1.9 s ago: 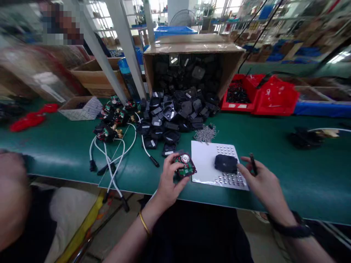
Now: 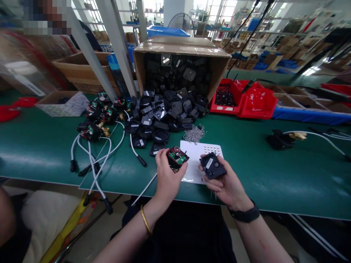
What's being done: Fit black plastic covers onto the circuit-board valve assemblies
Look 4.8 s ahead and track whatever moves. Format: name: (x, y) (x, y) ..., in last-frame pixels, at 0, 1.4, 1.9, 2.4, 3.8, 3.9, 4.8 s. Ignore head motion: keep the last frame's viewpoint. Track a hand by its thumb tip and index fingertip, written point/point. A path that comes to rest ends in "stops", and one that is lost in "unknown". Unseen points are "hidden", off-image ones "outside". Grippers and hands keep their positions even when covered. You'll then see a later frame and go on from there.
circuit-board valve assembly with white cable: (177, 158) (182, 173) (176, 177) (174, 173) (179, 171) stops
black plastic cover: (212, 166) (191, 171) (180, 175) (181, 173) (196, 150) stops
metal tweezers: (214, 193) hidden (195, 179) (196, 178) (220, 175) (219, 182) (212, 190)
left hand: (182, 163)/(170, 150) (192, 184)/(186, 161) (176, 161)/(180, 162) (187, 193)/(175, 157) (188, 184)/(176, 160) stops
right hand: (217, 155)/(204, 158) (189, 172)/(190, 161) (179, 183)/(180, 173) (181, 180)/(181, 172) (224, 169)/(208, 171) (206, 176)/(204, 175) (190, 182)/(190, 183)

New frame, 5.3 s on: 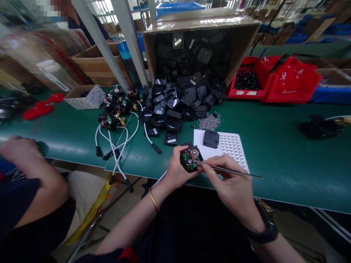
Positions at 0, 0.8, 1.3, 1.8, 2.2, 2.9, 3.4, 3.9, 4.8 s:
circuit-board valve assembly with white cable: (191, 159) (191, 158) (192, 158) (193, 157) (191, 156) (205, 161) (188, 159) (188, 156) (188, 155)
black plastic cover: (211, 139) (211, 139) (211, 139) (211, 139) (206, 137) (213, 157) (196, 158) (192, 154) (193, 153)
metal tweezers: (229, 170) (226, 162) (234, 164) (257, 134) hidden hidden (211, 160) (209, 157) hidden
left hand: (201, 170)/(186, 148) (203, 171)/(187, 148) (203, 171)/(187, 148) (202, 171)/(187, 147) (202, 170)/(187, 146) (213, 170)/(203, 149) (202, 175)/(188, 145) (181, 141)/(189, 143) (197, 165)/(188, 143)
right hand: (206, 165)/(205, 167) (206, 161)/(206, 163) (213, 161)/(214, 161) (261, 125)/(246, 135) (201, 138)/(209, 132) (212, 157)/(207, 146) (196, 162)/(194, 156) (191, 161)/(191, 154) unknown

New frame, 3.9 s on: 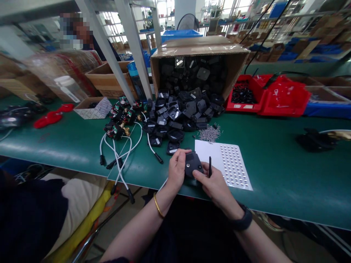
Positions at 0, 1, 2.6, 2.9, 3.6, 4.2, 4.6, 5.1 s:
circuit-board valve assembly with white cable: (190, 167) (190, 165) (194, 175) (198, 181) (184, 165) (186, 168) (188, 168) (192, 168)
black plastic cover: (193, 164) (195, 164) (200, 177) (204, 184) (190, 165) (193, 166) (196, 164) (204, 143)
metal tweezers: (210, 168) hidden (222, 181) hidden hidden (208, 163) (214, 168) (223, 168)
left hand: (183, 152)/(191, 154) (198, 175)/(190, 153) (201, 188)/(192, 159) (199, 192)/(192, 164) (197, 180)/(185, 155) (197, 180)/(186, 155) (199, 181)/(189, 156) (200, 182)/(189, 157)

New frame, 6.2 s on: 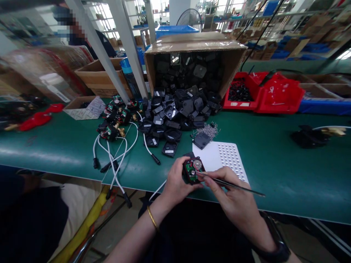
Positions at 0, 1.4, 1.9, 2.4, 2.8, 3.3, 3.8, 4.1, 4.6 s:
circuit-board valve assembly with white cable: (193, 170) (198, 167) (198, 167) (199, 167) (203, 166) (201, 163) (198, 163) (190, 163) (155, 165)
metal tweezers: (230, 184) (236, 170) (238, 165) (235, 166) (242, 185) (237, 178) (235, 158) (245, 163) (203, 170)
left hand: (203, 184)/(189, 159) (207, 179)/(197, 156) (207, 179)/(196, 156) (209, 181)/(199, 157) (212, 175)/(202, 156) (210, 171)/(199, 153) (206, 173)/(202, 162) (196, 169)/(182, 153) (142, 164)/(154, 156)
right hand: (208, 178)/(205, 178) (209, 168)/(209, 169) (214, 164)/(211, 166) (212, 167)/(211, 169) (216, 172)/(213, 170) (216, 166)/(212, 163) (216, 153)/(218, 156) (225, 156)/(225, 156) (202, 170)/(196, 172)

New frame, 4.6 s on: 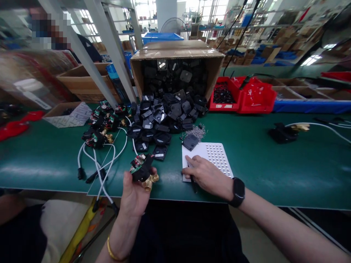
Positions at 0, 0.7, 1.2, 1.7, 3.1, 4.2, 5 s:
circuit-board valve assembly with white cable: (143, 171) (207, 194) (207, 196) (194, 179) (181, 172) stops
metal tweezers: (191, 172) (240, 179) (240, 180) (239, 179) (210, 173) stops
left hand: (129, 171)/(142, 162) (218, 209)/(216, 197) (215, 201)/(214, 195) (197, 199)/(195, 168) (191, 187)/(174, 162) stops
right hand: (191, 172)/(185, 175) (226, 173)/(225, 176) (225, 172)/(223, 177) (225, 173)/(226, 176) (200, 170)/(202, 171) (199, 168)/(200, 170) (198, 168)/(199, 169)

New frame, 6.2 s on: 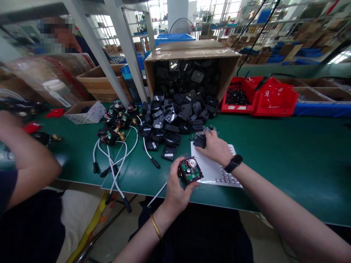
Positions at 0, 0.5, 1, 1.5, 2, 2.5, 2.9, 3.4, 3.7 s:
circuit-board valve assembly with white cable: (190, 170) (196, 176) (201, 173) (204, 176) (188, 177) (187, 180) (212, 182) (209, 159) (210, 162)
black plastic cover: (200, 142) (213, 166) (221, 167) (211, 173) (194, 178) (191, 178) (225, 191) (208, 167) (211, 169)
metal tweezers: hidden hidden hidden hidden (211, 174) (207, 173) (237, 182) (218, 180) (243, 141)
left hand: (196, 183)/(177, 161) (202, 189)/(191, 166) (210, 182)/(195, 159) (215, 184)/(202, 163) (196, 191)/(186, 164) (181, 167)/(185, 164) (175, 191)/(173, 178) (160, 129)/(157, 124) (201, 144)/(204, 143)
right hand: (198, 147)/(204, 137) (214, 174)/(209, 152) (225, 157)/(214, 159) (209, 173)/(205, 162) (196, 187)/(194, 174) (192, 185)/(192, 173) (225, 197)/(218, 180) (226, 173)/(210, 166) (235, 148)/(229, 145)

